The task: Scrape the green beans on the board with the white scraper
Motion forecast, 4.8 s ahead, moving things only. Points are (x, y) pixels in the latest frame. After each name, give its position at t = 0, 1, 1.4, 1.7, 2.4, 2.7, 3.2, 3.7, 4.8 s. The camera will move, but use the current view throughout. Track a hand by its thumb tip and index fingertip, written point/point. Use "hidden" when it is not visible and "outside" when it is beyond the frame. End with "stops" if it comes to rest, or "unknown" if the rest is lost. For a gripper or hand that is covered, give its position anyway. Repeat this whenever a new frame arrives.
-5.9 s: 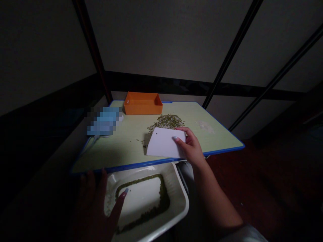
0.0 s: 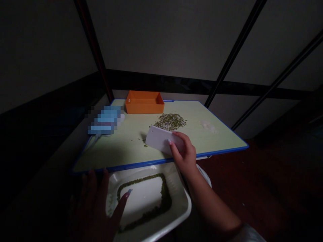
white plastic scraper: (165, 141) (164, 141) (164, 141) (164, 141) (164, 141) (164, 141) (164, 142) (163, 142) (156, 140)
right hand: (171, 143)/(171, 134) (170, 144)/(170, 135) (170, 144)/(171, 135) (170, 144)/(171, 135) (170, 144)/(171, 135) (170, 144)/(170, 135) (170, 144)/(170, 135) (169, 144)/(169, 135) (163, 142)/(161, 134)

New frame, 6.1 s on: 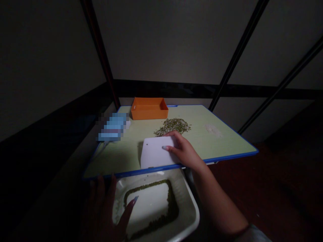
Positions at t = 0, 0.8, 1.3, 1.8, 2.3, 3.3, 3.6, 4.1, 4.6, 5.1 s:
white plastic scraper: (160, 152) (198, 138) (186, 151) (177, 149) (178, 148) (170, 154) (169, 159) (179, 149) (176, 148) (175, 148)
right hand: (165, 147)/(166, 138) (207, 138)/(210, 131) (193, 150)/(198, 155) (185, 150)/(191, 155) (185, 150)/(191, 155) (177, 152)/(186, 156) (178, 155)/(187, 159) (186, 150)/(190, 152) (182, 151)/(184, 151) (181, 151)/(182, 150)

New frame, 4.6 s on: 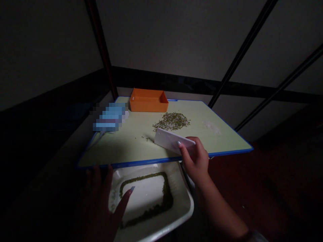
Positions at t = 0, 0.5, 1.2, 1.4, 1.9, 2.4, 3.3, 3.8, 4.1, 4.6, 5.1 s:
white plastic scraper: (174, 142) (173, 142) (173, 141) (173, 141) (173, 142) (173, 144) (166, 152) (177, 144) (171, 150) (169, 146) (171, 145)
right hand: (180, 145)/(182, 145) (180, 145)/(181, 144) (180, 144)/(181, 143) (180, 144)/(181, 143) (180, 145)/(181, 144) (180, 147)/(182, 147) (174, 154)/(175, 148) (183, 150)/(182, 147) (176, 157)/(172, 157) (176, 153)/(173, 153) (177, 151)/(173, 149)

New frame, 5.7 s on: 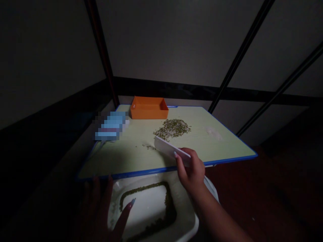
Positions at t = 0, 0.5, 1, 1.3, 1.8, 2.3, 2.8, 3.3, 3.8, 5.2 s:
white plastic scraper: (172, 151) (170, 151) (172, 154) (168, 160) (160, 158) (166, 164) (172, 152) (152, 165) (151, 166) (167, 151)
right hand: (177, 157)/(176, 153) (177, 154)/(177, 152) (180, 158)/(181, 158) (178, 162)/(178, 163) (168, 161)/(169, 160) (174, 169)/(173, 169) (178, 158)/(178, 157) (164, 174)/(155, 170) (162, 177)/(152, 171) (174, 158)/(172, 155)

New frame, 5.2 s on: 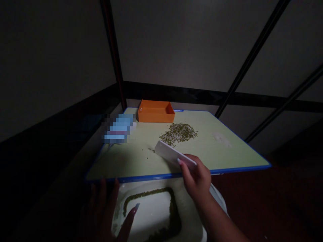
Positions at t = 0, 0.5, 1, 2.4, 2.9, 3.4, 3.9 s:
white plastic scraper: (175, 155) (173, 151) (177, 149) (179, 150) (177, 149) (175, 147) (174, 149)
right hand: (182, 163)/(180, 160) (179, 153)/(179, 153) (184, 151)/(186, 150) (186, 149)/(189, 148) (185, 147)/(187, 146) (181, 147)/(184, 145) (181, 147)/(183, 146)

